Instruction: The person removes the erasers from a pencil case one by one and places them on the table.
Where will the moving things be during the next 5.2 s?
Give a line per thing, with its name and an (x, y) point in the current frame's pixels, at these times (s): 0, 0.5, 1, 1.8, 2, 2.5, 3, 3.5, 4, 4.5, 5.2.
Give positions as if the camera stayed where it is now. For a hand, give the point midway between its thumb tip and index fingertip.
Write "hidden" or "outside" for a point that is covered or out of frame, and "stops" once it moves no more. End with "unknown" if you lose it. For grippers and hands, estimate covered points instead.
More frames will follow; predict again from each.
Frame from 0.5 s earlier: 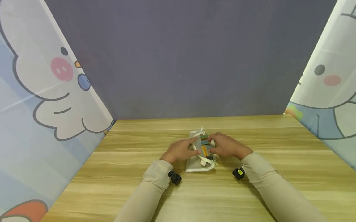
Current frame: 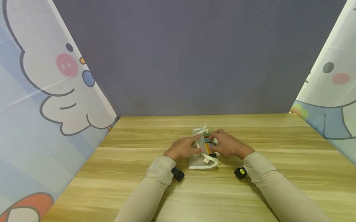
orange and gray eraser: (207, 149) (207, 149) (210, 148) (211, 149) (211, 149) (211, 149) (212, 149) (213, 147) (212, 148) (213, 148) (222, 145)
right hand: (211, 146) (209, 148) (210, 151) (213, 148) (214, 149) (214, 152) (215, 150) (216, 148) (216, 149) (218, 148) (228, 145)

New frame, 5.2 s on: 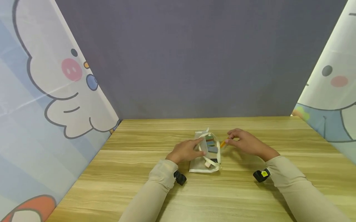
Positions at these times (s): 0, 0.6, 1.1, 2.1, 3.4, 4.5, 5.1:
orange and gray eraser: (223, 144) (230, 143) (238, 140) (246, 140) (248, 140) (250, 142) (252, 142)
right hand: (230, 144) (236, 143) (244, 141) (253, 139) (257, 139) (261, 142) (262, 142)

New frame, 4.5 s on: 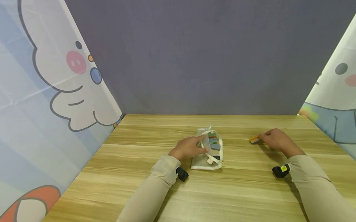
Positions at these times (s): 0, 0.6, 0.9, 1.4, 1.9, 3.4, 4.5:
right hand: (265, 140) (266, 140) (267, 136) (266, 132) (264, 130) (243, 132) (226, 138)

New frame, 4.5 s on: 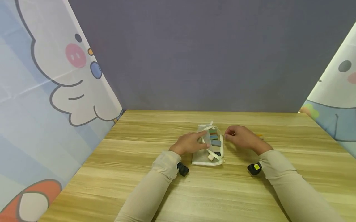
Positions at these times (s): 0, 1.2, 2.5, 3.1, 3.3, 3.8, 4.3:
right hand: (226, 138) (220, 142) (220, 146) stops

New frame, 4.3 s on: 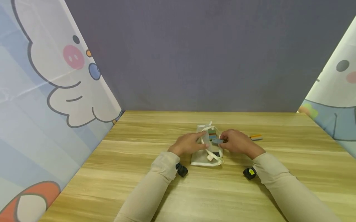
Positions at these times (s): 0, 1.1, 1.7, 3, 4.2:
blue-gray eraser: (217, 141) (232, 141) (242, 138) (253, 138) (264, 138)
right hand: (220, 146) (236, 146) (246, 143) (258, 143) (271, 143)

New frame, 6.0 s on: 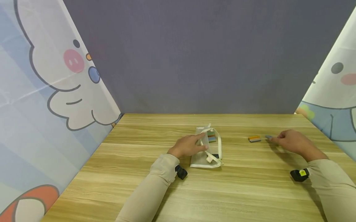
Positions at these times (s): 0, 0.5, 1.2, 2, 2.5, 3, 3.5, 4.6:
right hand: (279, 144) (280, 144) (281, 144) (282, 147) (282, 147) (282, 148) (282, 147) (262, 136)

